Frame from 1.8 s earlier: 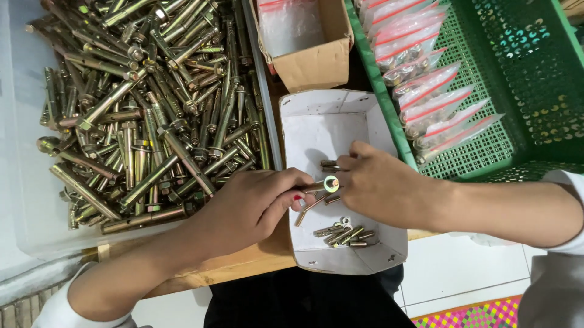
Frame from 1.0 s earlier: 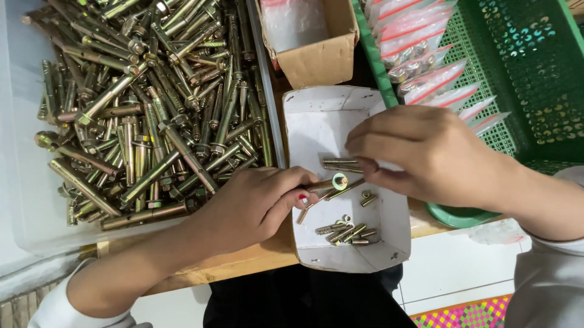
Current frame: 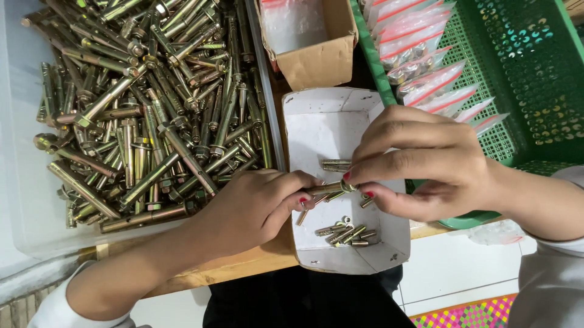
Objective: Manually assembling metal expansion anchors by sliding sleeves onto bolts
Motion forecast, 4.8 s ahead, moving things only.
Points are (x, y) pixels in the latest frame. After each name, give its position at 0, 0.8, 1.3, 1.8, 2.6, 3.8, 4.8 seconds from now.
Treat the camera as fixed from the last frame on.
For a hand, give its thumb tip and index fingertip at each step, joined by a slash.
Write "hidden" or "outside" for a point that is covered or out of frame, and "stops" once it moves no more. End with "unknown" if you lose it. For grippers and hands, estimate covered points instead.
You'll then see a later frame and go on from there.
sleeved anchor bolt with washer: (327, 189) (329, 189) (329, 193) (334, 196) (335, 195) (335, 192) (338, 180)
small hex nut: (350, 186) (351, 186) (351, 194) (359, 201) (355, 200) (359, 197) hidden
right hand: (361, 187)/(348, 178) (361, 190)/(343, 179) (360, 203)/(350, 184) (349, 241)/(390, 196) (378, 229)/(366, 179) (359, 208)/(371, 187) (367, 181)/(377, 170)

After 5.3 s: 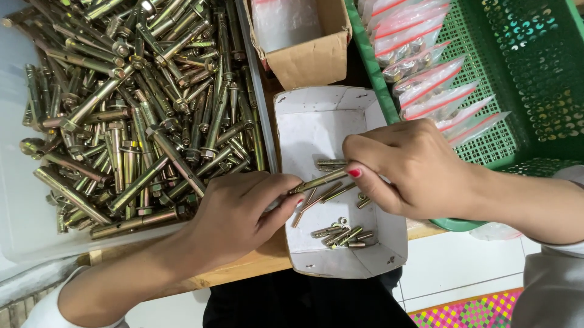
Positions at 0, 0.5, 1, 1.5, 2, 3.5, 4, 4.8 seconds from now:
sleeved anchor bolt with washer: (323, 179) (344, 152) (343, 153) (339, 158) (335, 151) stops
thin threaded bolt: (320, 196) (320, 196) (320, 196) (320, 196) hidden (307, 185) (314, 172) (292, 161)
metal expansion sleeve: (322, 232) (322, 232) (322, 232) (322, 232) (322, 232) (322, 232) (331, 208) (352, 155)
left hand: (299, 196)/(295, 192) (291, 196)/(304, 145) (297, 200)/(310, 166) (299, 201)/(312, 170) (295, 194)/(305, 165) (290, 185)/(288, 182) (280, 182)/(277, 176) (248, 171)/(247, 162)
right hand: (353, 167)/(368, 168) (354, 131)/(369, 131) (359, 133)/(374, 131) (353, 138)/(358, 138) (320, 191)/(322, 200) (330, 214)/(365, 203) (333, 223)/(338, 230) (359, 156)/(346, 149)

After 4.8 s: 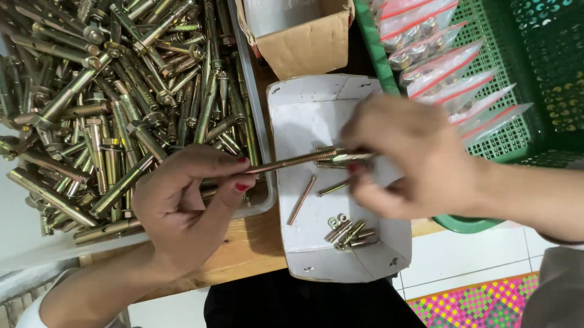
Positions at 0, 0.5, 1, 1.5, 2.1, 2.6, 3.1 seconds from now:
thin threaded bolt: (288, 162) (295, 171) (302, 214) (297, 204) (301, 208) (305, 211) (320, 188)
metal expansion sleeve: (354, 157) (361, 163) (315, 206) (306, 200) (309, 205) (311, 208) (305, 191)
left hand: (239, 176)/(237, 167) (245, 181)/(247, 173) (303, 234)/(309, 168) (302, 255)/(317, 197) (303, 233)/(301, 219) (307, 240)/(314, 205) (289, 199)/(302, 195)
right hand: (362, 158)/(348, 151) (362, 162)/(362, 157) (321, 220)/(314, 202) (320, 238)/(328, 194) (329, 244)/(326, 224) (335, 209)/(342, 217) (423, 148)/(414, 149)

